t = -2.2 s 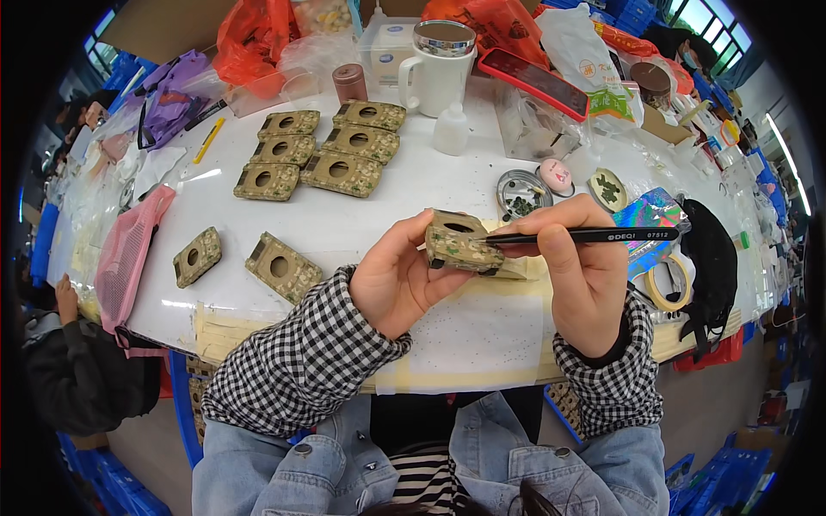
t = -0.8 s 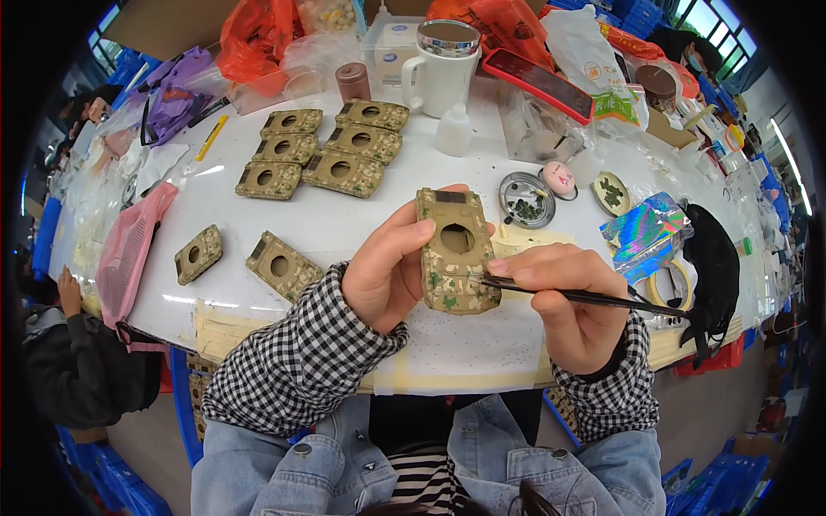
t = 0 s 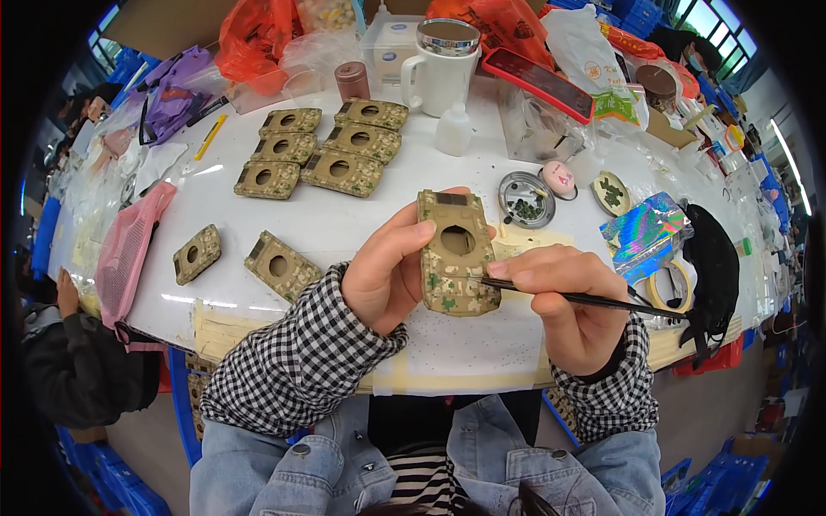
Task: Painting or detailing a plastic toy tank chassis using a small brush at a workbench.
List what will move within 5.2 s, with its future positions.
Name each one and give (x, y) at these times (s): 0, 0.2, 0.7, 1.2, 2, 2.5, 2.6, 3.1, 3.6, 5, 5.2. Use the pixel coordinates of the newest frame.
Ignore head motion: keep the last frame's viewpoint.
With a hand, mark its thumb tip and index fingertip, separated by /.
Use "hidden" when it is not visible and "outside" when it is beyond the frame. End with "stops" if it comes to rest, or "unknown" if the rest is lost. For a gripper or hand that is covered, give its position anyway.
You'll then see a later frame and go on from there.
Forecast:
camouflage toy tank chassis: (459, 253) (459, 254) (459, 255) (457, 251) (467, 300) (462, 294) (464, 294) (464, 294) (460, 290) stops
black tweezers: (581, 298) (580, 302) (577, 310) (523, 389) (526, 350) (547, 335) (550, 333) (558, 324) (551, 322) (573, 300) (576, 259)
right hand: (515, 305)/(517, 278) (512, 310)/(514, 283) (514, 326)/(517, 287) (484, 394)/(508, 361) (499, 348)/(515, 329) (500, 340)/(512, 302) (504, 337)/(513, 299) (507, 323)/(513, 291) (503, 327)/(512, 290) (515, 311)/(525, 270) (563, 256)/(542, 240)

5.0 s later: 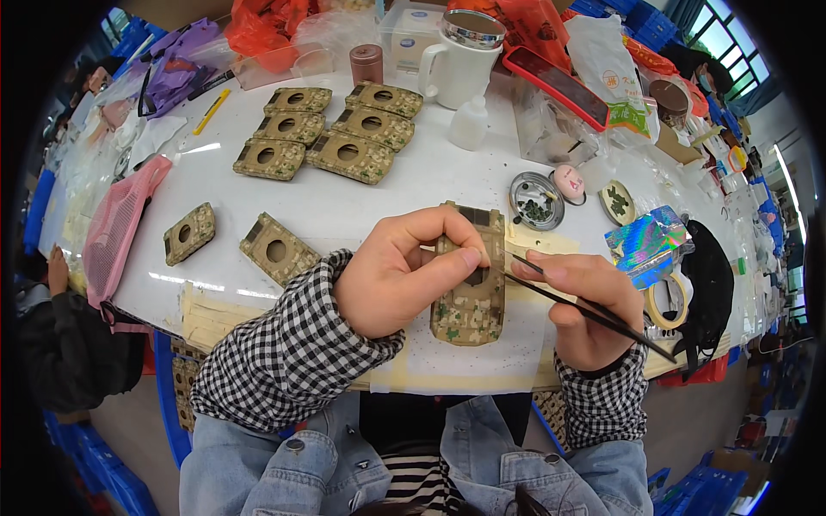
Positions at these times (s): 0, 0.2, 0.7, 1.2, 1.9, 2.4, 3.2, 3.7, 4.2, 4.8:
camouflage toy tank chassis: (469, 281) (471, 286) (473, 302) (474, 303) (475, 301) (472, 271) (473, 272) (472, 271) (470, 269) (467, 266)
black tweezers: (590, 308) (596, 267) (589, 253) (589, 252) (588, 250) (593, 301) (589, 310) (588, 311) (587, 305) (605, 284)
left hand: (468, 260)/(479, 262) (476, 265)/(486, 266) (480, 284)/(486, 284) (483, 283)/(489, 283) (483, 279)/(489, 282) (464, 258)/(488, 233) stops
right hand: (531, 315)/(543, 273) (583, 263)/(562, 245) (589, 239)/(549, 250) (582, 243)/(549, 248) (585, 238)/(553, 248) (553, 309)/(540, 287) (529, 320)/(527, 290) (527, 323)/(527, 289) (529, 314)/(528, 285) (611, 302)/(575, 255)

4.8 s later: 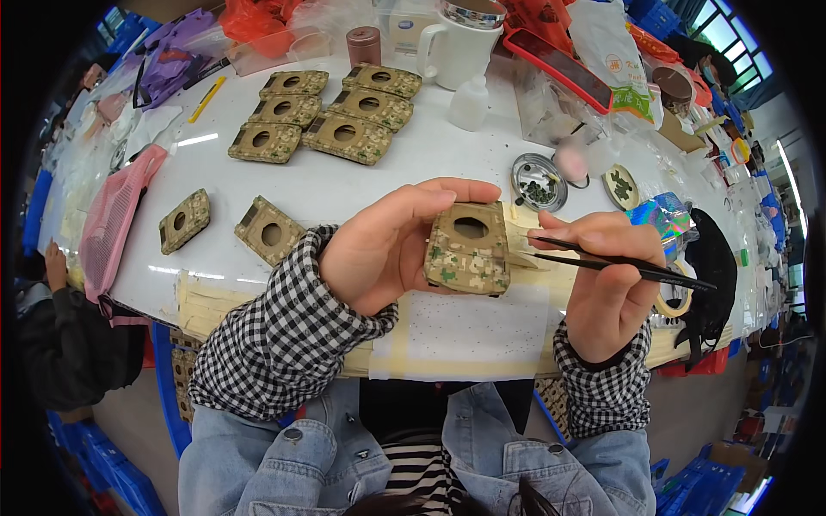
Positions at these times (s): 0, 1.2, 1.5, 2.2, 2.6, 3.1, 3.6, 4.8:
camouflage toy tank chassis: (469, 246) (473, 230) (471, 229) (470, 230) (470, 230) (470, 230) (468, 230) (465, 125)
black tweezers: (613, 264) (586, 283) (584, 283) (583, 290) (582, 293) (582, 296) (580, 295) (581, 255)
left hand: (449, 195)/(493, 195) (447, 195)/(475, 181) (450, 194)/(474, 176) (449, 200)/(474, 176) (449, 199)/(472, 174) (448, 199)/(473, 174) (448, 201)/(472, 175) (442, 114)/(455, 95)
right hand: (620, 282)/(582, 234) (516, 275)/(525, 239) (511, 276)/(522, 243) unknown

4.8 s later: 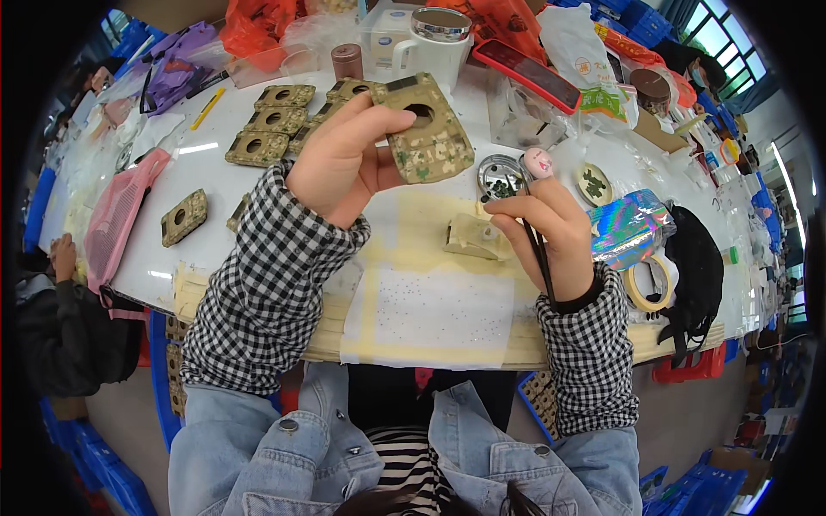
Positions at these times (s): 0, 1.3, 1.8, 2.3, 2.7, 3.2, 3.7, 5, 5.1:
camouflage toy tank chassis: (423, 129) (430, 187) (432, 194) (439, 202) (450, 225) (451, 226) (445, 217) (418, 180) (417, 180)
black tweezers: (537, 243) (594, 229) (560, 232) (610, 241) (561, 244) (559, 248) (588, 238) (567, 312) (566, 311)
thin needle applicator: hidden (528, 215) (507, 217) (539, 222) (496, 236) (495, 237) (517, 220) hidden hidden
left hand: (399, 120)/(417, 104) (423, 170)/(423, 134) (424, 174)/(426, 143) (431, 182)/(438, 155) (448, 205)/(457, 175) (449, 203)/(456, 174) (440, 196)/(449, 168) (405, 157)/(413, 144) (405, 157)/(412, 144)
right hand: (499, 220)/(504, 209) (554, 208)/(556, 200) (524, 210)/(535, 207) (559, 220)/(569, 206) (517, 229)/(522, 221) (510, 229)/(516, 223) (542, 204)/(547, 206) (543, 308)/(536, 302) (543, 307)/(536, 305)

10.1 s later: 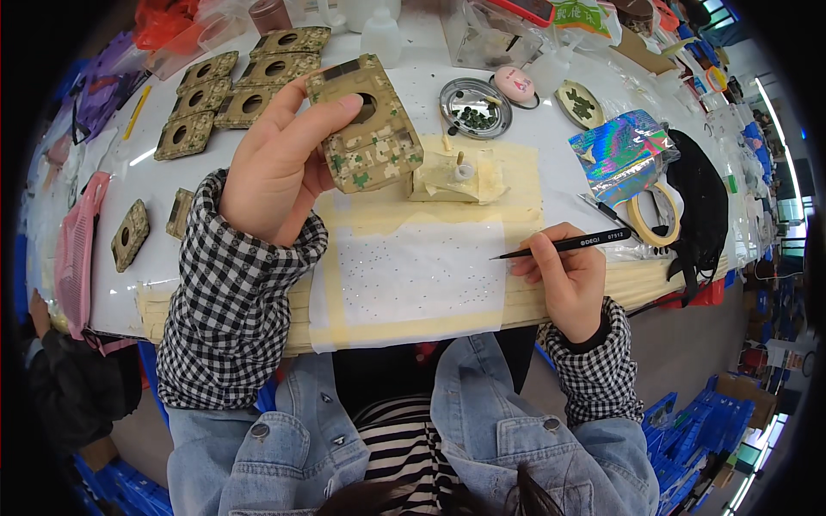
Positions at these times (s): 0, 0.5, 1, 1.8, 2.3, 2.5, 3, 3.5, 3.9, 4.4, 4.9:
camouflage toy tank chassis: (374, 130) (382, 136) (396, 160) (399, 161) (398, 161) (397, 161) (399, 160) (398, 160) (397, 160) (398, 158) hidden
black tweezers: (561, 245) (607, 223) (580, 149) (569, 161) (565, 164) (567, 163) (567, 172) stops
right hand: (534, 239)/(527, 248) (583, 214)/(570, 217) (494, 161)/(490, 156) (464, 182)/(473, 164) (462, 183)/(469, 160) (463, 184)/(470, 160) (461, 192)/(471, 165) (459, 195)/(470, 166) (453, 198)/(469, 164) (466, 193)/(475, 165) (462, 195)/(472, 167)

